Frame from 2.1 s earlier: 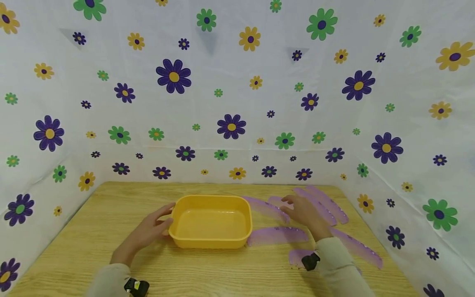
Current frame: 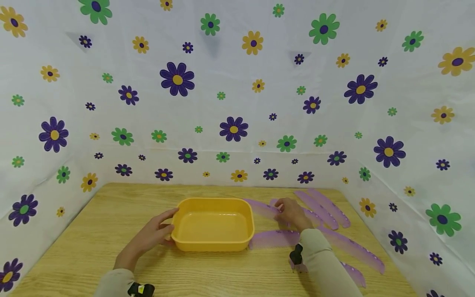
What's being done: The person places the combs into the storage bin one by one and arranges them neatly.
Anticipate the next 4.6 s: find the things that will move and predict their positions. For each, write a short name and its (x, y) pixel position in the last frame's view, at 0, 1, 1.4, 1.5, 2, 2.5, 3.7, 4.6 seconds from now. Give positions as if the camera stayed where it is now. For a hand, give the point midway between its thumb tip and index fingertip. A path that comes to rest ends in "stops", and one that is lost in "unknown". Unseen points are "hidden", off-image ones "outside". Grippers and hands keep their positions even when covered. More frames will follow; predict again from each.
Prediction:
translucent purple comb: (269, 210) (271, 207) (273, 204) (273, 202) (272, 199) (269, 196) (250, 202) (233, 212)
right hand: (275, 210) (281, 205) (284, 201) (284, 199) (284, 195) (281, 191) (262, 196) (244, 204)

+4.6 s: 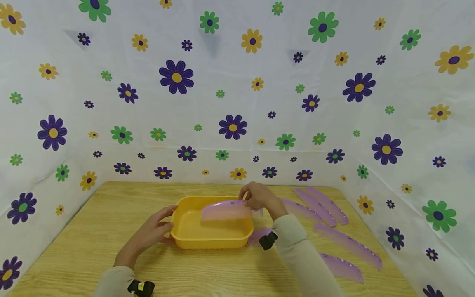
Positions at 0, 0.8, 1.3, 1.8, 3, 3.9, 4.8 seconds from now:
translucent purple comb: (232, 210) (222, 216) (215, 219) (212, 224) (211, 230) stops
right hand: (243, 202) (234, 207) (228, 209) (226, 215) (227, 222) (225, 218) (253, 211)

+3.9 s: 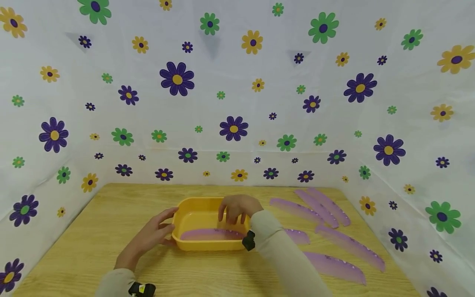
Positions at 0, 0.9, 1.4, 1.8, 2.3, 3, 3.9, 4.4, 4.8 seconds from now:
translucent purple comb: (295, 237) (295, 237) (295, 237) (295, 237) (295, 237) (279, 238) (279, 238) (283, 233) (287, 227)
right hand: (226, 220) (255, 212) (267, 218) (272, 222) (277, 226) (279, 229) (280, 231) (284, 226) (287, 220)

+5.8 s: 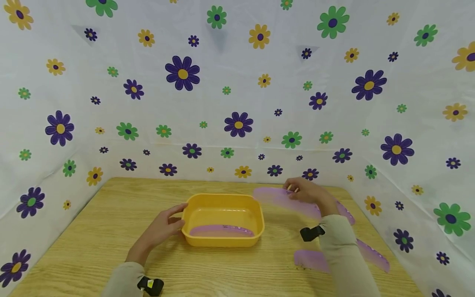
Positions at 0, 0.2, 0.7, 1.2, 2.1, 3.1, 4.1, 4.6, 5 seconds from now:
translucent purple comb: (287, 200) (283, 199) (268, 198) (253, 200) (237, 202) (225, 206) (222, 215) stops
right hand: (286, 193) (281, 192) (267, 192) (254, 194) (239, 195) (229, 198) (227, 206) stops

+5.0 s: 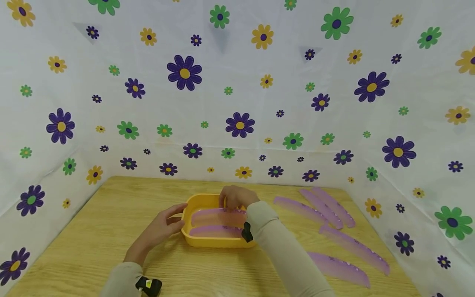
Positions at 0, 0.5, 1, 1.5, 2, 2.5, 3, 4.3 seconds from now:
right hand: (227, 208) (228, 208) (234, 203) (267, 216) (302, 237) (307, 244) (308, 250) (311, 254)

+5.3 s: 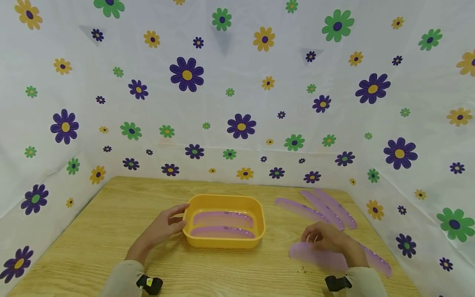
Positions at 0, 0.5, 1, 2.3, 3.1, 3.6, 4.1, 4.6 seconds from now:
translucent purple comb: (325, 258) (323, 254) (323, 244) (280, 217) (258, 211) (245, 211) (236, 212) (230, 213)
right hand: (306, 242) (303, 235) (294, 224) (260, 204) (241, 200) (232, 200) (225, 201) (219, 203)

